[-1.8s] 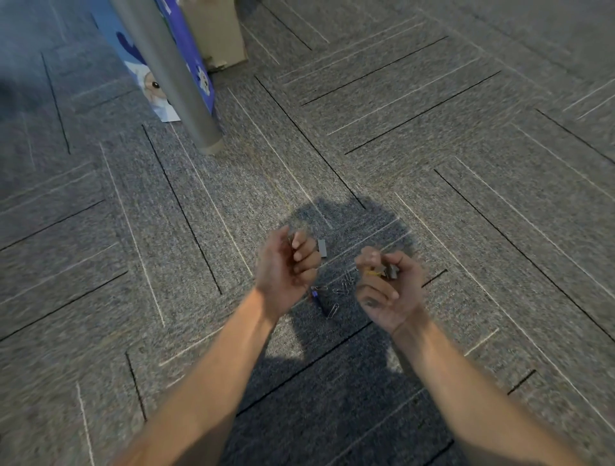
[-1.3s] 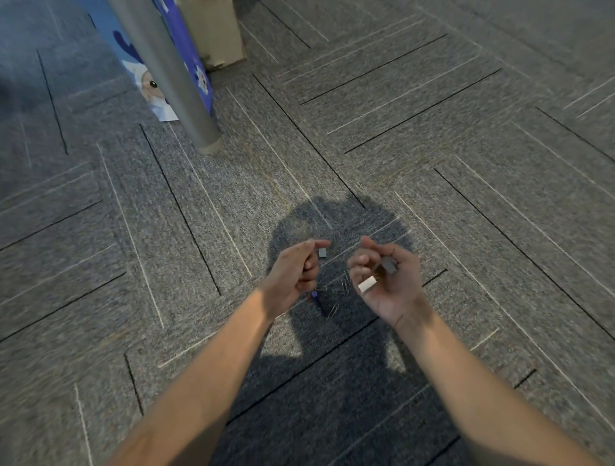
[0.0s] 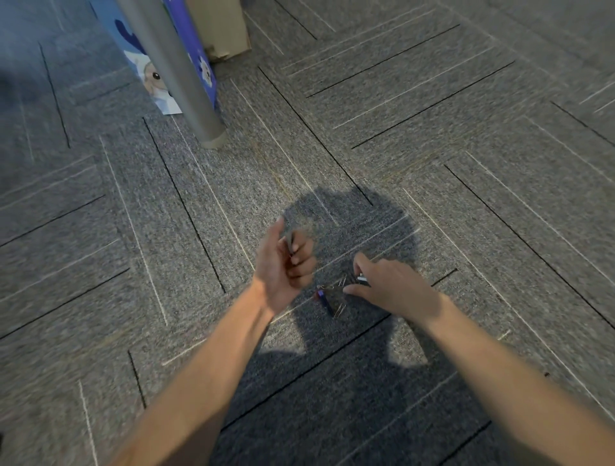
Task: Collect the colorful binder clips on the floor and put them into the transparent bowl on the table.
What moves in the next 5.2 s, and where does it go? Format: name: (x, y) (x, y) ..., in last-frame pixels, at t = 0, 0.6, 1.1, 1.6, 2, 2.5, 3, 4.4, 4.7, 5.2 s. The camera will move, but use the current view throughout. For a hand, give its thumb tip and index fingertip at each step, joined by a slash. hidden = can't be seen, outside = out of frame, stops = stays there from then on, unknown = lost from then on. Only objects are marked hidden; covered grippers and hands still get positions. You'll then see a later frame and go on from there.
bunch of small clips and staples: (362, 280) (388, 264) (370, 269) (355, 274) (361, 269) (370, 262) (369, 262) hidden (366, 261) (375, 264)
gray staple strip: (286, 238) hidden hidden hidden hidden hidden (323, 264) (324, 265) hidden hidden
long dark blue clip: (324, 299) (324, 299) (328, 309) (282, 268) (306, 268) (276, 244) (285, 247) hidden hidden hidden
left hand: (288, 223)/(292, 249) (308, 277)/(317, 272) (328, 302)/(328, 281) (288, 256)/(285, 276) (308, 268)/(300, 276) (280, 225)/(284, 250) (291, 232)/(294, 241) (307, 267)/(308, 280) (320, 282)/(301, 280) (318, 281)/(312, 288)
right hand: (344, 287)/(361, 272) (381, 256)/(383, 261) (365, 248)/(386, 270) (334, 278)/(357, 267) (345, 262)/(353, 277) (355, 232)/(360, 257) (350, 234)/(359, 258) (323, 269)/(339, 260) (352, 248)/(352, 261) (375, 234)/(380, 261)

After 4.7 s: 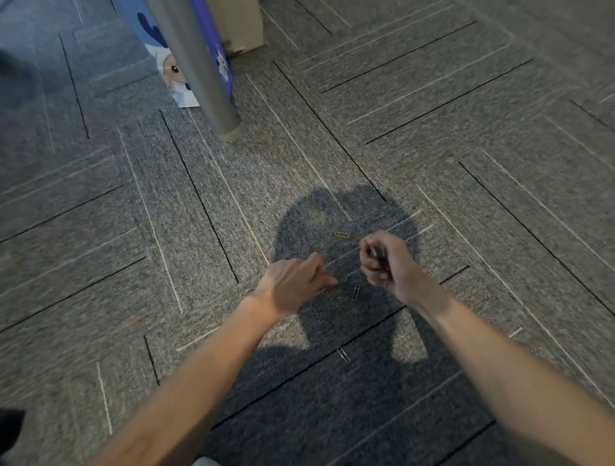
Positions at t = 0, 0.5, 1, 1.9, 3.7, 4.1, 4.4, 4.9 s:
bunch of small clips and staples: (379, 255) (388, 257) (397, 260) (378, 273) (374, 293) (379, 288) (374, 291) (398, 275)
long dark blue clip: hidden hidden (299, 255) hidden hidden hidden hidden (291, 268)
left hand: (331, 274)/(313, 272) (330, 273)/(323, 280) (307, 235)/(310, 243) (335, 268)/(330, 268) unknown
right hand: (364, 241)/(364, 254) (389, 228)/(392, 254) (382, 232)/(383, 253) (362, 272)/(373, 264) (359, 296)/(364, 286) (358, 295)/(368, 287) (356, 298)/(370, 301) (376, 247)/(388, 263)

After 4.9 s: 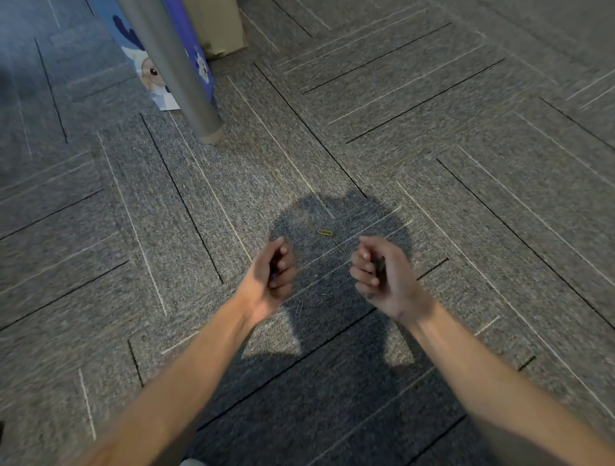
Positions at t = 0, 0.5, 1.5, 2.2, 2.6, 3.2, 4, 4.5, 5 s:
bunch of small clips and staples: (379, 269) (352, 247) hidden (399, 251) (412, 252) hidden hidden hidden hidden
long dark blue clip: (274, 266) hidden hidden (281, 232) hidden hidden hidden hidden hidden
left hand: (284, 240)/(284, 257) (308, 308)/(280, 310) (303, 300)/(296, 288) (289, 212)/(293, 218) (327, 225)/(318, 217) (308, 227)/(309, 240) unknown
right hand: (357, 242)/(368, 257) (339, 241)/(351, 244) (352, 228)/(362, 247) (392, 239)/(388, 241) (397, 219)/(409, 235) (365, 237)/(376, 259) unknown

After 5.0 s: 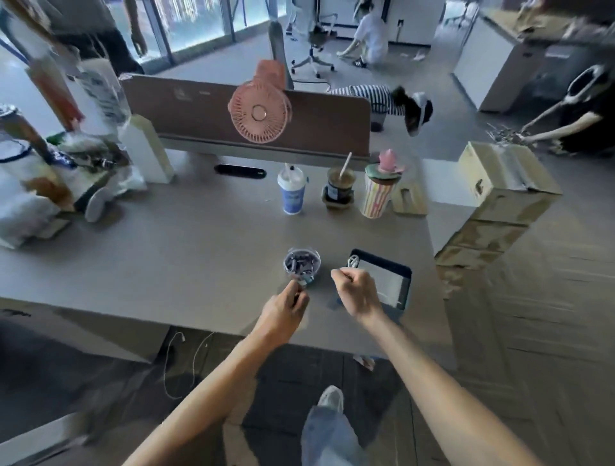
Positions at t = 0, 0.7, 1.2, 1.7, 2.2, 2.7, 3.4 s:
left hand: (304, 292)/(300, 300) (287, 240)/(287, 245) (295, 239)/(293, 242) (294, 240)/(292, 244) (302, 253)/(306, 248) (297, 255)/(307, 249) (271, 279)/(279, 273)
right hand: (334, 273)/(348, 288) (302, 232)/(301, 240) (316, 231)/(309, 239) (316, 230)/(310, 237) (333, 249)/(324, 250) (325, 261)/(320, 262) (332, 300)/(327, 298)

